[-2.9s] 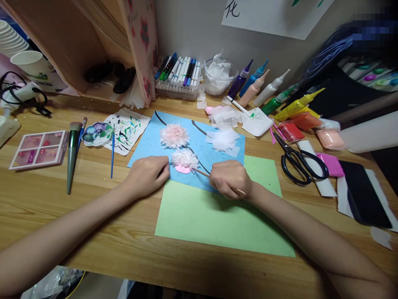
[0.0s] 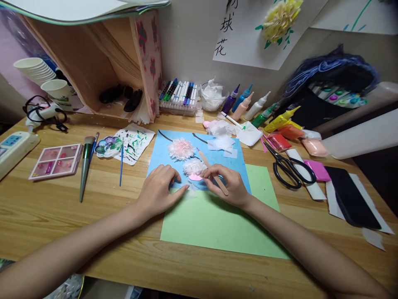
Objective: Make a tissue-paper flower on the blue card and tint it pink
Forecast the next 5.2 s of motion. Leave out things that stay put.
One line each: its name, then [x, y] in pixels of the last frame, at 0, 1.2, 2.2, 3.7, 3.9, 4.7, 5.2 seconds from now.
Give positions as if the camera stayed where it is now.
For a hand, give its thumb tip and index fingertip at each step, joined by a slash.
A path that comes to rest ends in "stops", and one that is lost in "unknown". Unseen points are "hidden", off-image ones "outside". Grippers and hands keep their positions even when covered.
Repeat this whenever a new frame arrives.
wooden craft stick: [213, 173] [223, 190] [209, 172] [205, 161] [202, 154] [241, 152] [239, 154]
white tissue square: [195, 187] [196, 175] [189, 172] [189, 170] [190, 170] hidden hidden
white tissue square: hidden hidden hidden hidden hidden [228, 153] [221, 158]
left hand: [187, 185]/[180, 182] [190, 173]/[187, 176] [179, 165]/[178, 172] [181, 166]/[179, 174] [181, 166]/[180, 174] [180, 164]/[177, 174] [184, 168]/[183, 173]
right hand: [205, 181]/[205, 178] [231, 190]/[223, 202] [208, 160]/[213, 182] [198, 144]/[209, 168] [194, 134]/[204, 158] [231, 155]/[235, 155] [227, 159]/[235, 160]

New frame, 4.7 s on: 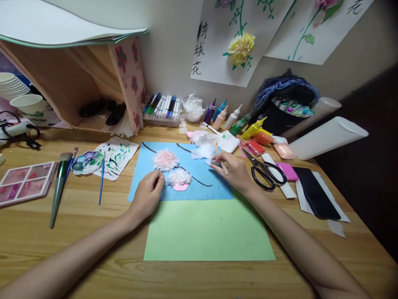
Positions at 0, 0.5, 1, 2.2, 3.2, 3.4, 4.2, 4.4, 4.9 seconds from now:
wooden craft stick: [221, 160] [218, 163] [196, 178] [191, 176] [211, 152] [213, 152] [197, 184] [207, 194] [203, 191]
white tissue square: [210, 162] [203, 168] [181, 187] [176, 184] hidden hidden hidden hidden hidden
white tissue square: hidden hidden hidden hidden [202, 150] [204, 149] [183, 191] [181, 195] [180, 193]
left hand: [165, 176]/[162, 186] [168, 180]/[168, 185] [177, 187]/[176, 189] [171, 178]/[168, 183] [170, 174]/[167, 180] [170, 173]/[167, 180] [178, 193]/[178, 192] [176, 196]/[176, 199] [176, 195]/[176, 200]
right hand: [212, 164]/[216, 163] [208, 168]/[215, 168] [187, 188]/[194, 186] [187, 159]/[191, 182] [207, 156]/[206, 155] [208, 153]/[208, 154] [194, 191]/[197, 191] [214, 186]/[207, 203] [208, 183]/[203, 200]

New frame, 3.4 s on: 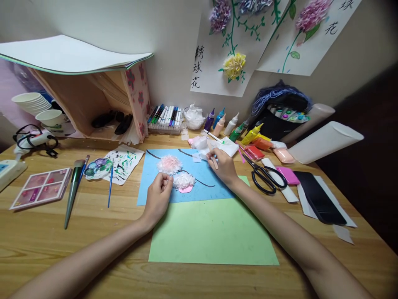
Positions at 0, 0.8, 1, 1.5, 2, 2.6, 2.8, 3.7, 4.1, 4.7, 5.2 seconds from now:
wooden craft stick: [213, 157] [198, 187] [207, 196] [204, 194] [201, 191] [199, 199] [198, 199] [194, 184] [190, 181] [191, 175] [189, 178]
white tissue square: [205, 154] [185, 194] [184, 199] [182, 196] [182, 191] [180, 188] [180, 188] [179, 186] [179, 185] [177, 183] [176, 183]
left hand: [173, 178]/[170, 184] [180, 196]/[181, 195] [179, 199]/[179, 203] [179, 199]/[178, 204] [178, 191]/[179, 192] [178, 185]/[178, 187] [178, 185]/[176, 186] [178, 184]/[175, 187] [178, 184]/[175, 187] [175, 182]/[174, 187] [175, 182]/[174, 188]
right hand: [209, 158]/[209, 159] [195, 193]/[198, 193] [213, 188]/[208, 205] [208, 186]/[204, 203] [205, 185]/[201, 199] [204, 200]/[199, 210] [202, 200]/[198, 210] [191, 170]/[199, 193] [184, 166]/[191, 189] [183, 155]/[191, 180] [182, 162]/[190, 185]

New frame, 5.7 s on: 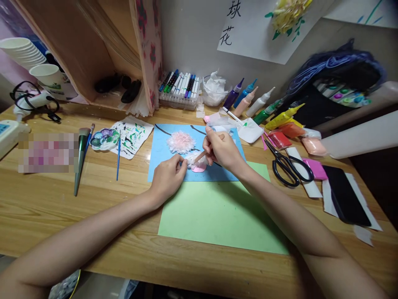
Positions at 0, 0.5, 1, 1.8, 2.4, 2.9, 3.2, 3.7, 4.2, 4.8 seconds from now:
wooden craft stick: [208, 149] [240, 142] [236, 143] [226, 164] [222, 178] [218, 172] [207, 151] [214, 161] [215, 143] [230, 145]
white tissue square: hidden [225, 139] [225, 133] [203, 168] [198, 167] [198, 166] [196, 163] [196, 164] hidden hidden
left hand: [187, 162]/[184, 168] [192, 167]/[198, 151] [194, 169]/[198, 153] [197, 170]/[193, 173] [194, 167]/[190, 170] [184, 158]/[184, 164] stops
right hand: [206, 122]/[210, 153] [229, 143]/[232, 140] [230, 147]/[230, 148] [222, 168]/[220, 175] [222, 174]/[220, 190] [216, 162]/[217, 181] [197, 129]/[207, 155] [209, 144]/[215, 169] [211, 118]/[220, 148] [229, 147]/[226, 146]

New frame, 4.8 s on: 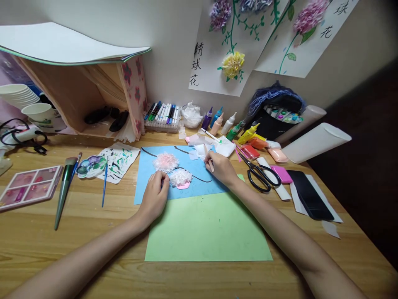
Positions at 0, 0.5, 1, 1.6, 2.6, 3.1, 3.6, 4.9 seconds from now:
wooden craft stick: [210, 161] [197, 187] [198, 183] [197, 193] [199, 192] [199, 190] [199, 191] [195, 191]
white tissue square: [203, 156] [185, 198] [185, 194] [181, 195] [178, 190] [178, 189] [179, 189] [176, 184]
left hand: [168, 177]/[168, 183] [183, 193]/[183, 190] [180, 196]/[179, 198] [176, 192]/[174, 194] [173, 189]/[173, 191] [174, 188]/[175, 189] [175, 188]/[177, 188] [166, 176]/[166, 182]
right hand: [209, 163]/[206, 163] [191, 196]/[195, 192] [199, 187]/[198, 191] [201, 189]/[196, 203] [206, 186]/[200, 202] [204, 187]/[198, 200] [203, 187]/[197, 200] [197, 187]/[194, 201]

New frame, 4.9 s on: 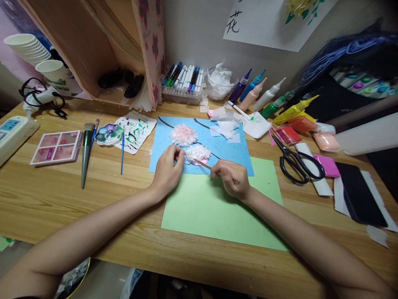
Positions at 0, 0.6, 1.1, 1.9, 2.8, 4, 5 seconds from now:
wooden craft stick: [218, 171] [216, 154] [214, 154] [210, 158] [212, 152] [243, 137] [223, 157]
white tissue square: hidden hidden hidden hidden hidden [229, 132] [208, 168]
left hand: [183, 151]/[183, 158] [183, 153]/[183, 158] [187, 156]/[185, 158] [190, 156]/[186, 156] [190, 155]/[186, 156] [183, 150]/[183, 157] [200, 172]/[201, 166]
right hand: [222, 167]/[215, 181] [214, 135]/[215, 162] [215, 135]/[214, 161] [211, 141]/[212, 167] [209, 130]/[211, 158] [233, 141]/[235, 138] [219, 166]/[219, 166]

